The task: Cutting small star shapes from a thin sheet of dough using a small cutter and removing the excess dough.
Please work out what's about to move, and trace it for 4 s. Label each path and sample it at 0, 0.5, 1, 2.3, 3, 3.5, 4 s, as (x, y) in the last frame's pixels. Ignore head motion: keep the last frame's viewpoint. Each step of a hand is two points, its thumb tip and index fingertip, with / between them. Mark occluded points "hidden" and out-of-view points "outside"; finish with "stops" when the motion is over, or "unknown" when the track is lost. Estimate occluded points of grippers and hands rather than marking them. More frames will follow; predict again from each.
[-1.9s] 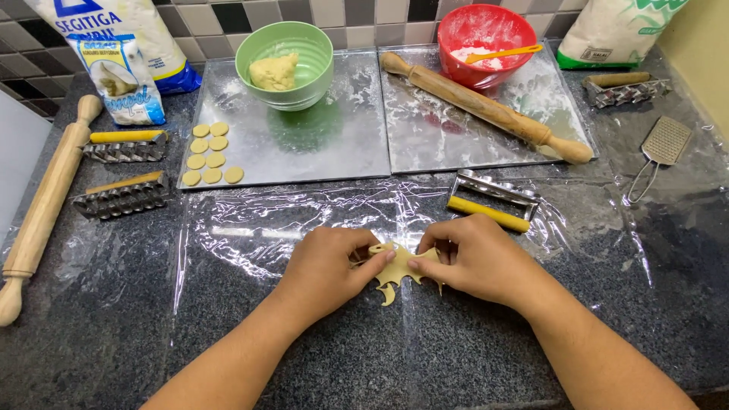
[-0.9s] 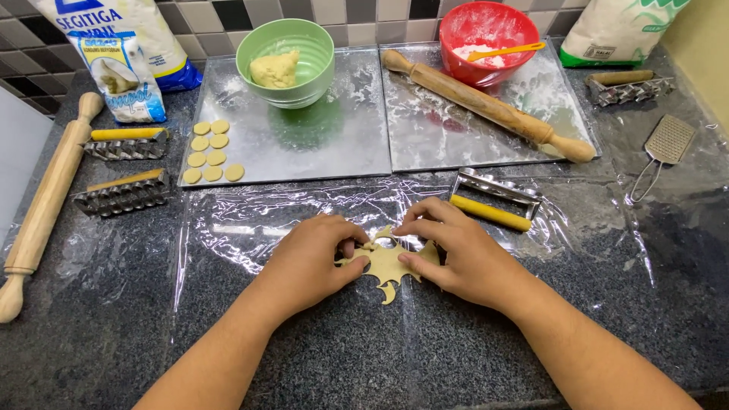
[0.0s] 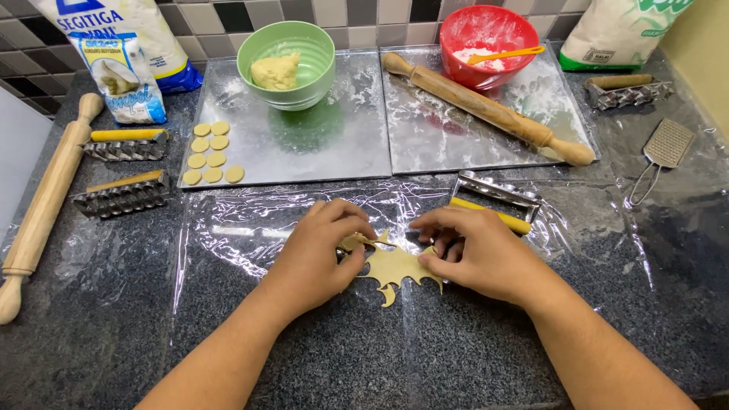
metal cutter with yellow handle: (494, 202) (494, 202) (494, 202) (494, 202) (481, 213) (462, 262) (464, 263)
left hand: (360, 252)/(371, 242) (382, 312)/(376, 299) (357, 283)/(350, 266) (390, 301)/(429, 267) (403, 276)/(410, 264) (410, 280)/(427, 231) (411, 271)/(431, 239)
right hand: (424, 261)/(413, 233) (422, 247)/(415, 228) (423, 248)/(415, 229) (417, 271)/(421, 264) (448, 201)/(456, 193) (436, 258)/(434, 254) (440, 264)/(434, 255)

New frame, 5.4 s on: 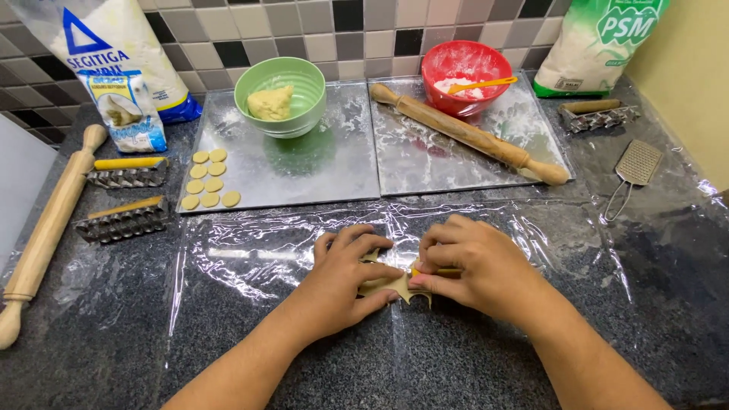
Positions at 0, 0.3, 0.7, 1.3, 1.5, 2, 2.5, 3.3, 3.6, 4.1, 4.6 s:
metal cutter with yellow handle: (444, 274) (438, 276) (442, 277) (482, 217) (473, 222) (471, 234) stops
thin dough sheet with cutouts: (394, 285) (394, 285) (394, 285) (394, 285) (394, 285) (394, 283) (397, 284) (391, 284) (390, 284) (384, 282) (383, 275)
small round dough piece: hidden hidden hidden (414, 282) (414, 282) (414, 282) (410, 279) (410, 282) (409, 279) (408, 264) (406, 257)
left hand: (392, 295)/(396, 280) (393, 295)/(400, 271) (398, 300)/(402, 269) (395, 298)/(398, 271) (397, 297)/(398, 276) (395, 293)/(393, 278) (399, 292)/(400, 277) (395, 294)/(392, 276) (400, 293)/(394, 283) (407, 297)/(400, 245) (404, 279)/(392, 289)
right hand: (411, 280)/(432, 280) (409, 289)/(429, 282) (414, 288)/(427, 279) (456, 220)/(479, 212) (445, 231)/(466, 217) (416, 273)/(399, 262) (416, 277)/(390, 245) (416, 284)/(393, 242) (415, 287)/(397, 254) (409, 272)/(400, 262) (405, 262)/(396, 250)

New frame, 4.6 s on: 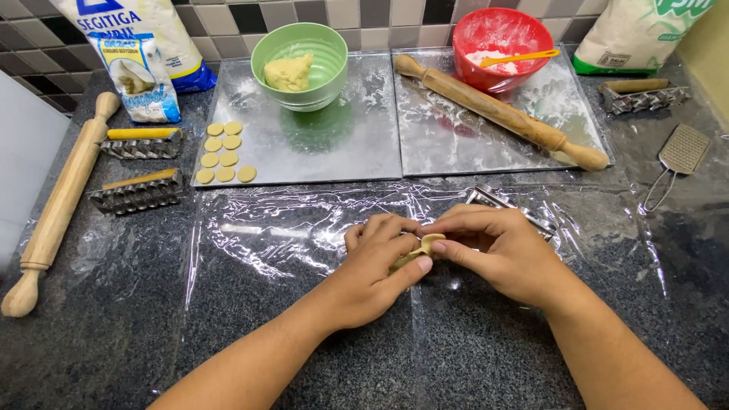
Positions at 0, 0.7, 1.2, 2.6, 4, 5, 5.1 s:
small round dough piece: (433, 241) (432, 243) (448, 223) (401, 229) (407, 242) stops
left hand: (431, 264)/(416, 273) (429, 256)/(415, 273) (428, 258)/(417, 273) (405, 232)/(399, 216) (409, 244)/(405, 198) (400, 233)/(397, 194) (402, 235)/(395, 192)
right hand: (433, 246)/(423, 233) (431, 246)/(419, 235) (452, 224)/(442, 215) (426, 236)/(421, 206) (420, 254)/(408, 229) (416, 262)/(405, 215) (413, 269)/(404, 214)

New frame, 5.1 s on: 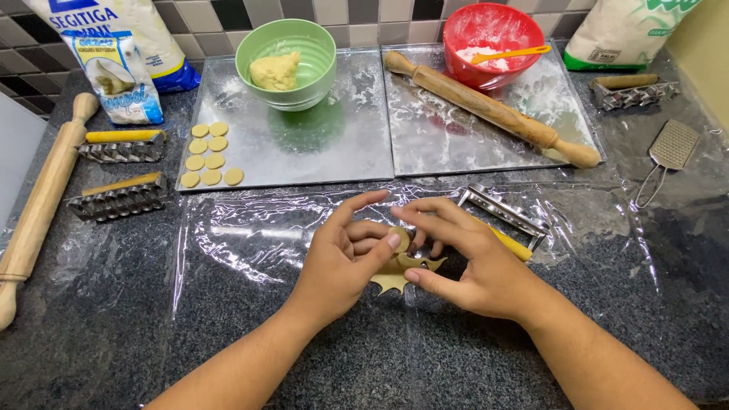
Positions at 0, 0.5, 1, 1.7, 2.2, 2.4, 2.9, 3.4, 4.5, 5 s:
small round dough piece: (399, 239) (400, 246) (404, 251) (403, 241) (395, 234) (392, 234) (399, 239) (404, 251) (367, 220) (235, 156)
left hand: (394, 239)/(387, 194) (397, 242)/(394, 197) (405, 252)/(398, 203) (404, 244)/(386, 198) (395, 238)/(379, 199) (392, 235)/(376, 198) (395, 243)/(385, 204) (404, 255)/(393, 208) (367, 224)/(355, 183) (234, 153)/(206, 131)
right hand: (406, 273)/(396, 217) (405, 298)/(384, 222) (410, 257)/(399, 240) (415, 247)/(415, 227) (409, 242)/(401, 218) (397, 285)/(383, 216) (397, 302)/(381, 217) (407, 270)/(391, 236) (402, 287)/(394, 231) (401, 282)/(396, 237)

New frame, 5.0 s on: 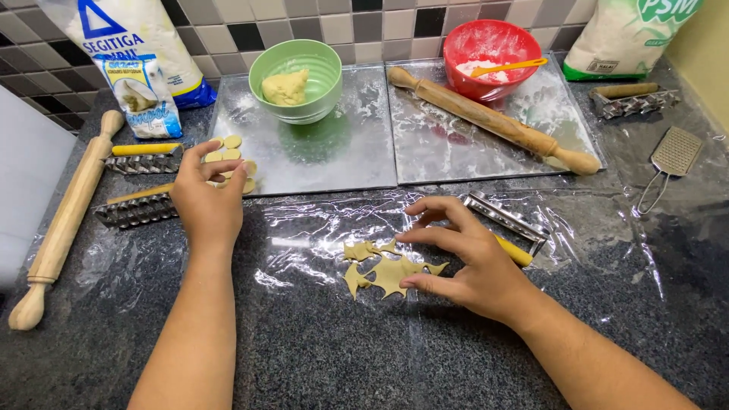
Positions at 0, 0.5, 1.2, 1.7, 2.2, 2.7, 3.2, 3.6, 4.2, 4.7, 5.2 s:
metal cutter with yellow handle: (502, 228) (502, 228) (502, 228) (502, 228) (502, 228) (502, 228) (502, 228) (497, 223) (442, 246) (429, 268) (430, 273)
left hand: (248, 164)/(222, 144) (241, 164)/(219, 143) (236, 146)/(236, 122) (402, 308)/(393, 274) (382, 322)/(378, 267) (389, 287)/(389, 272) (390, 295)/(389, 273) (404, 293)/(404, 268) (394, 279)/(404, 210) (398, 288)/(415, 226) (399, 292)/(419, 232)
right hand: (404, 285)/(398, 242) (402, 283)/(396, 244) (406, 271)/(400, 239) (403, 296)/(406, 283) (401, 300)/(403, 285) (415, 275)/(411, 269) (427, 254)/(431, 249) (469, 220)/(479, 203) (436, 245)/(423, 233) (420, 267)/(408, 255) (418, 276)/(414, 269)

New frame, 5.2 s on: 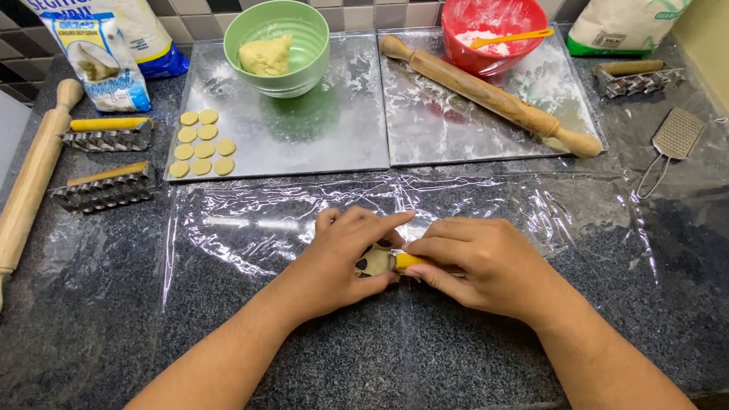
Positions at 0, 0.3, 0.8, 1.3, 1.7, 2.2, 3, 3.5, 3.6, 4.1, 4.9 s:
metal cutter with yellow handle: (425, 263) (426, 262) (422, 261) (422, 264) (425, 266) (423, 265) (483, 205) (478, 236) stops
thin dough sheet with cutouts: (382, 262) (382, 262) (382, 262) (382, 262) (382, 262) (382, 262) (382, 262) (393, 273) (391, 273) (378, 276) (377, 278)
left hand: (391, 280)/(413, 217) (391, 276)/(411, 215) (385, 278)/(407, 217) (386, 276)/(404, 201) (399, 293)/(415, 248) (397, 290)/(406, 249) (389, 270)/(398, 240) (401, 258)/(394, 249) (402, 257)/(396, 249) (390, 260)/(391, 249) (409, 294)/(412, 239)
right hand: (411, 265)/(407, 258) (411, 261)/(410, 257) (410, 259)/(425, 264) (414, 259)/(423, 262) (406, 267)/(412, 254) (405, 268)/(415, 260) (459, 216)/(469, 195) (415, 238)/(419, 220) (413, 239)/(413, 223) (403, 273)/(388, 209) (411, 269)/(401, 267)

